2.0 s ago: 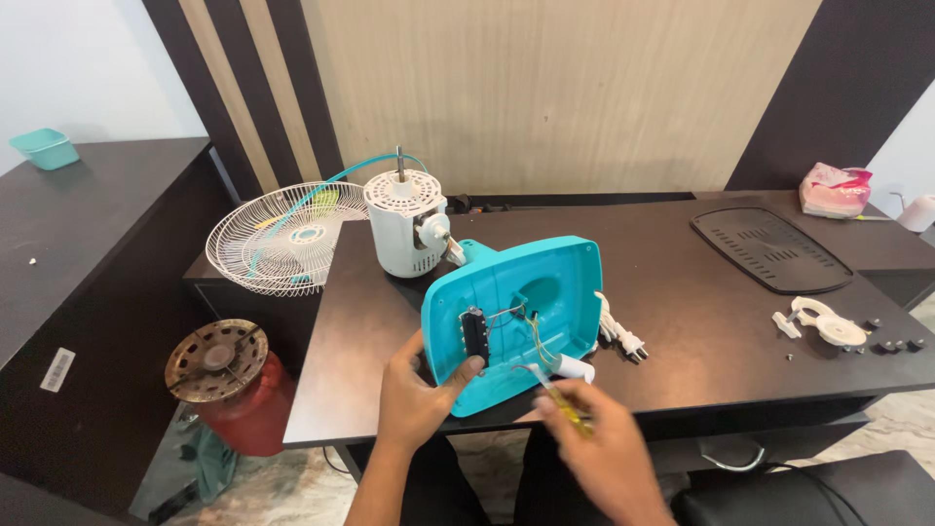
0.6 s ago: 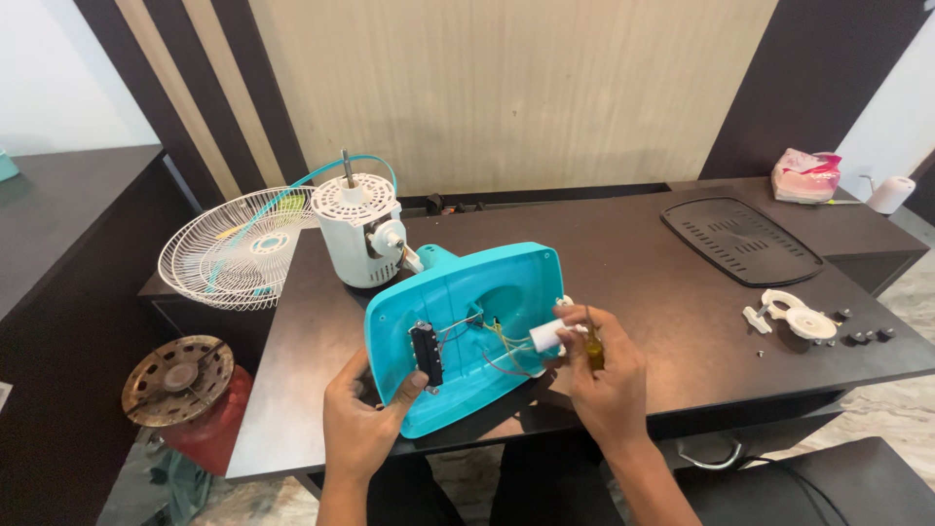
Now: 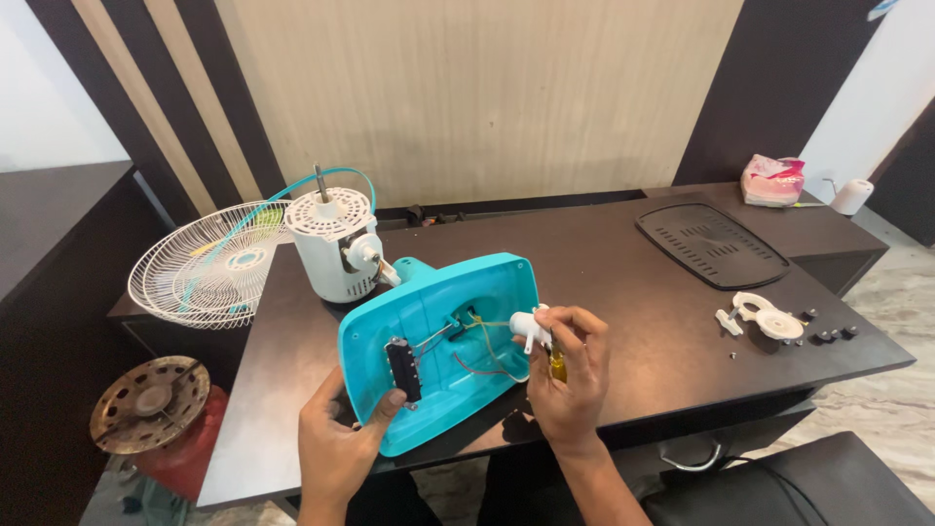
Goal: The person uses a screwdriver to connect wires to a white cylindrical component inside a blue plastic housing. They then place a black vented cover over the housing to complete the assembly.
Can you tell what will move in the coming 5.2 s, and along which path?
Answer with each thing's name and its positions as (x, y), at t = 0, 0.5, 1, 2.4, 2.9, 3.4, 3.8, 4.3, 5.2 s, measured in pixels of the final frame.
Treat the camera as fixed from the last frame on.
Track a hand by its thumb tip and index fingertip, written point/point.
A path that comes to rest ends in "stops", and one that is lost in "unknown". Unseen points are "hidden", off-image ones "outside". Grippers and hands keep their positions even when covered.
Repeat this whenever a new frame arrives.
yellow-handled screwdriver: (557, 359) (544, 353) (527, 358) (547, 394) (581, 349) (601, 329) (595, 331) (596, 320) (594, 334)
white cylindrical capacitor: (527, 326) (524, 314) (502, 309) (518, 382) (524, 386) (524, 386) (524, 386) (537, 369) (511, 309)
bundled white power cord with plug: (550, 348) (550, 348) (550, 348) (550, 348) (547, 338) (554, 313) (552, 317) (556, 309) (582, 278)
left hand: (402, 393)/(385, 376) (403, 399)/(384, 368) (407, 394)/(390, 378) (402, 391)/(386, 376) (401, 389)/(385, 375) (376, 398)/(301, 394) (575, 450)/(511, 366) (590, 422)/(535, 361) (581, 378)/(539, 330)
right hand: (526, 337)/(535, 316) (519, 328)/(522, 308) (505, 335)/(492, 303) (523, 410)/(535, 345) (563, 347)/(572, 335) (579, 320)/(570, 346) (578, 319)/(558, 340) (577, 306)/(556, 331) (604, 301)/(564, 296)

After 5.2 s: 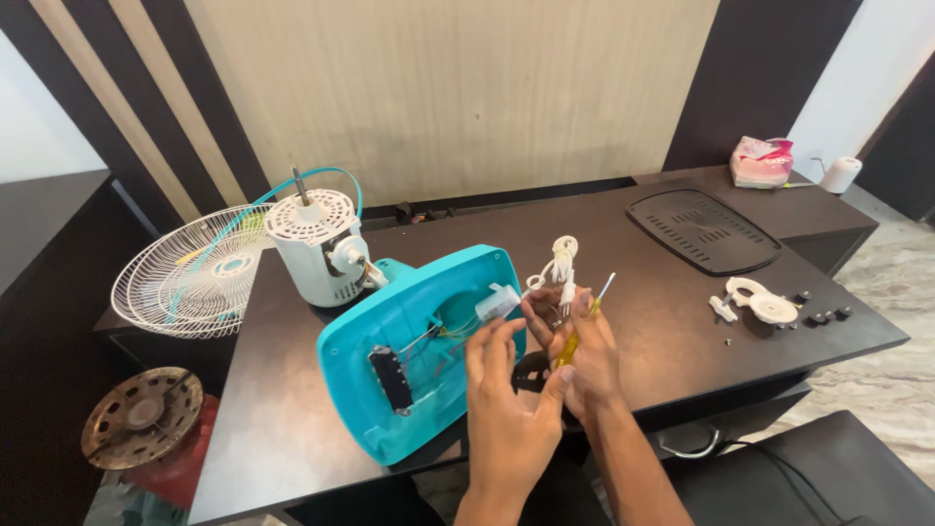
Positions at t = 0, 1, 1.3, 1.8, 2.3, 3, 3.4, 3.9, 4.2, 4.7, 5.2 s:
turquoise plastic fan base housing: (421, 351) (421, 351) (421, 351) (422, 341) (423, 344) (417, 348) (411, 347) (414, 345) (412, 346) (408, 346) (400, 345)
yellow-handled screwdriver: (581, 324) (593, 329) (573, 327) (520, 302) (521, 307) (504, 289) (520, 326) (494, 355) stops
white cylindrical capacitor: (497, 304) (497, 304) (497, 304) (490, 304) (488, 305) (481, 298) (466, 300) (447, 331) (450, 329) (447, 335) (443, 336)
bundled white power cord with plug: (562, 270) (540, 314) (532, 310) hidden hidden hidden (522, 317) stops
left hand: (568, 371)/(524, 325) (555, 407)/(531, 370) (431, 359)/(406, 351) (411, 368)/(323, 328) (416, 381)/(374, 347) (408, 387)/(370, 357) (400, 388)/(361, 358) (403, 388)/(355, 353) (402, 389)/(355, 355) (395, 382)/(342, 357) (446, 391)/(417, 372)
right hand: (589, 291)/(550, 287) (573, 303)/(558, 308) (536, 307)/(530, 296) (515, 302)/(497, 278) (506, 300)/(502, 289) (499, 283)/(495, 270) (471, 316)/(478, 293) (439, 356)/(456, 331) (442, 359)/(467, 305) (446, 359)/(450, 322) (446, 362)/(448, 323)

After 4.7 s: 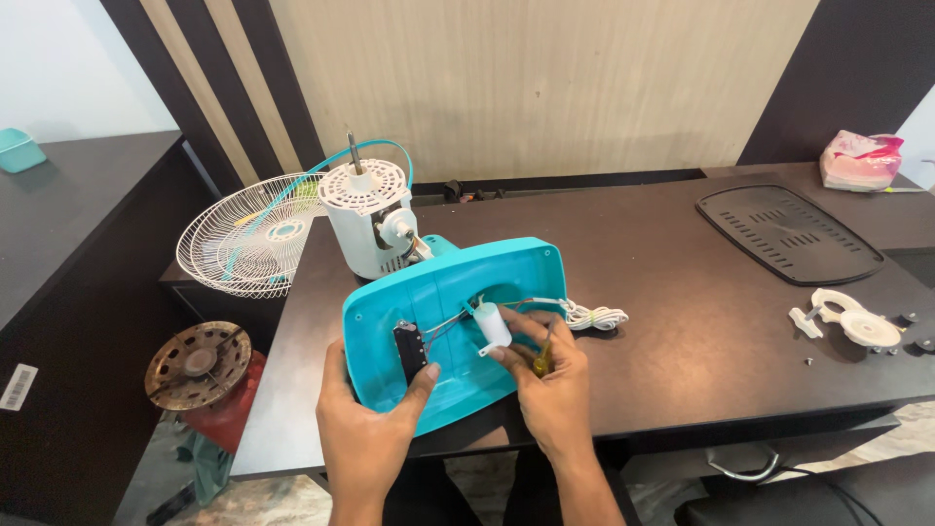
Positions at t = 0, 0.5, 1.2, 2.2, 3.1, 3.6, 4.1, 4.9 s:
yellow-handled screwdriver: (545, 355) (539, 356) (536, 355) (654, 388) (817, 351) (823, 358) (613, 324) (549, 355)
left hand: (437, 369)/(386, 337) (488, 384)/(459, 360) (478, 357)/(471, 337) (474, 349)/(467, 331) stops
right hand: (490, 350)/(497, 311) (489, 353)/(494, 312) (488, 346)/(493, 307) (627, 356)/(628, 340) (774, 347)/(800, 352) (779, 346)/(787, 353) (567, 319)/(565, 310) (532, 322)/(519, 327)

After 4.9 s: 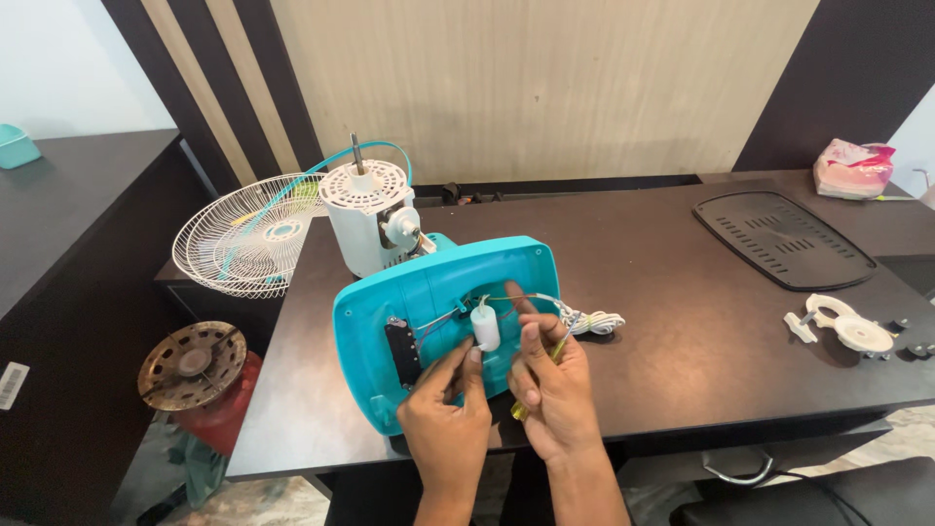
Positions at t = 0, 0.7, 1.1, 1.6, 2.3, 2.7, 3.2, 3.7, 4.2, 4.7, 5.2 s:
yellow-handled screwdriver: (552, 359) (587, 353) (593, 353) (594, 353) (605, 353) (596, 355) (588, 361) (589, 360) (590, 367) (594, 365) (601, 361)
white cylindrical capacitor: (485, 327) (500, 351) (481, 310) (495, 288) (512, 298) (531, 323) (534, 322) (553, 311) stops
left hand: (478, 353)/(468, 337) (490, 372)/(484, 363) (461, 316)/(459, 310) (475, 274)/(469, 276) (498, 284)/(489, 286) (522, 311)/(513, 305) (533, 343)/(510, 299) (521, 342)/(504, 306) (527, 363)/(521, 326) (500, 353)/(487, 331) (521, 339)/(516, 321)
right hand: (535, 327)/(522, 331) (557, 318)/(548, 328) (550, 324)/(545, 328) (573, 317)/(551, 326) (569, 321)/(561, 325) (557, 331)/(547, 308) (559, 332)/(538, 308) (571, 335)/(555, 296) (577, 341)/(562, 296) stops

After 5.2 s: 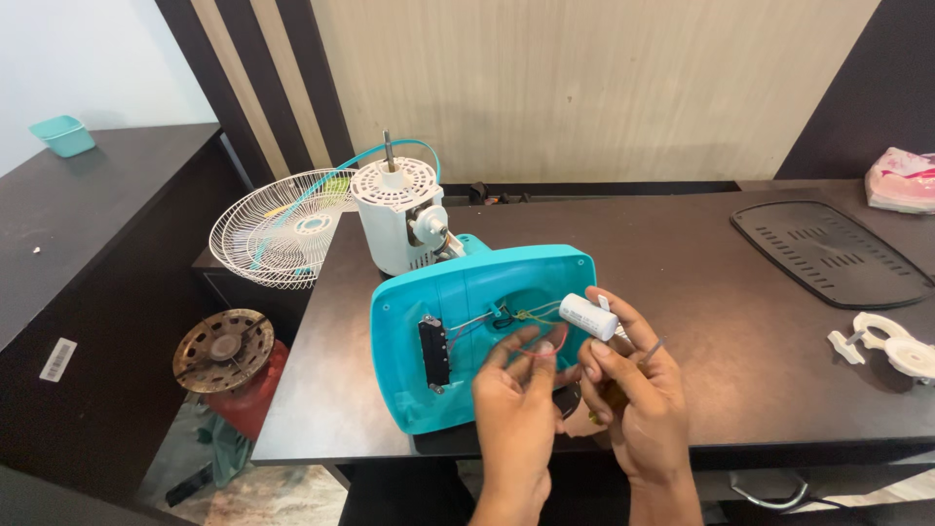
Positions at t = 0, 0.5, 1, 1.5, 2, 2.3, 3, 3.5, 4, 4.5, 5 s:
yellow-handled screwdriver: (631, 371) hidden hidden hidden (621, 361) (617, 362) (631, 397) (625, 382) (622, 375) (619, 368) (617, 362)
white cylindrical capacitor: (589, 317) (577, 317) (586, 315) (566, 313) (554, 344) (544, 375) (539, 374) (527, 397) (508, 403) (535, 385) (543, 344)
left hand: (548, 344)/(543, 326) (560, 329)/(564, 326) (559, 334)/(573, 334) (566, 340)/(548, 307) (554, 356)/(538, 337) (530, 373)/(524, 353) (515, 372)/(519, 346) (507, 358)/(524, 356) (507, 365)/(499, 353) (530, 362)/(500, 340) (528, 369)/(500, 352)
right hand: (604, 349)/(592, 295) (591, 352)/(591, 300) (591, 336)/(614, 301) (584, 343)/(588, 297) (588, 330)/(583, 326) (585, 332)/(582, 313) (618, 359)/(588, 364) (575, 351)/(565, 372) (552, 334)/(558, 324) (557, 385)/(552, 389) (553, 358)/(553, 346)

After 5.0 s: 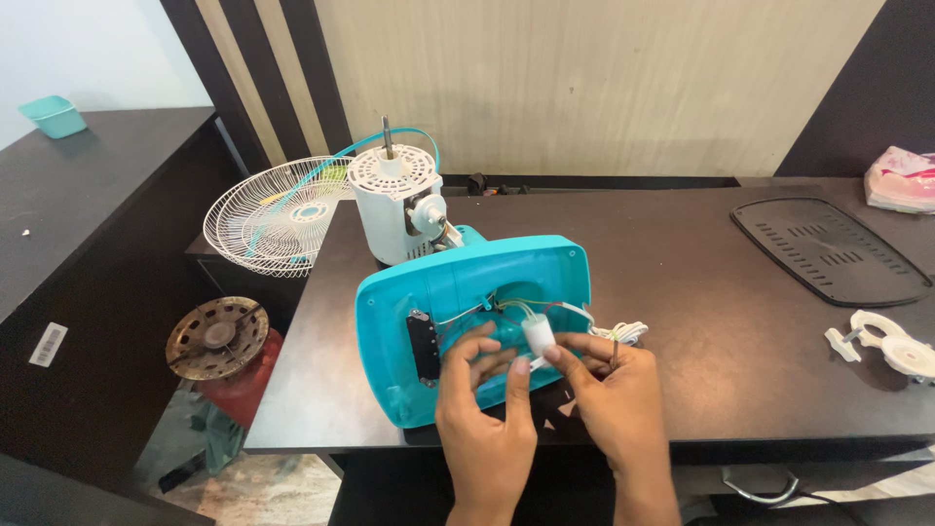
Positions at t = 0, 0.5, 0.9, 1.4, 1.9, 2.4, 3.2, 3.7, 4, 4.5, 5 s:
yellow-handled screwdriver: (614, 355) (605, 369) (599, 380) (591, 393) (612, 401) (580, 392) (563, 357) (566, 354) (561, 357) (546, 357) (546, 356)
white cylindrical capacitor: (539, 336) (511, 322) (513, 323) (512, 332) (514, 325) (513, 324) (512, 319) (513, 322) (506, 321) stops
left hand: (524, 361)/(496, 344) (498, 360)/(485, 335) (501, 353)/(491, 339) (496, 350)/(489, 339) (495, 346)/(490, 338) (500, 345)/(495, 344) (500, 346)/(497, 335) (497, 347)/(496, 336) (494, 344)/(493, 334) (492, 347)/(494, 334) (491, 352)/(490, 339)
right hand: (549, 351)/(549, 338) (515, 343)/(521, 327) (517, 342)/(524, 327) (570, 357)/(546, 347) (583, 358)/(566, 339) (536, 350)/(538, 359) (519, 340)/(524, 320) (521, 338)/(526, 326) (515, 352)/(515, 346) (507, 348)/(507, 342) (507, 343)/(508, 344)

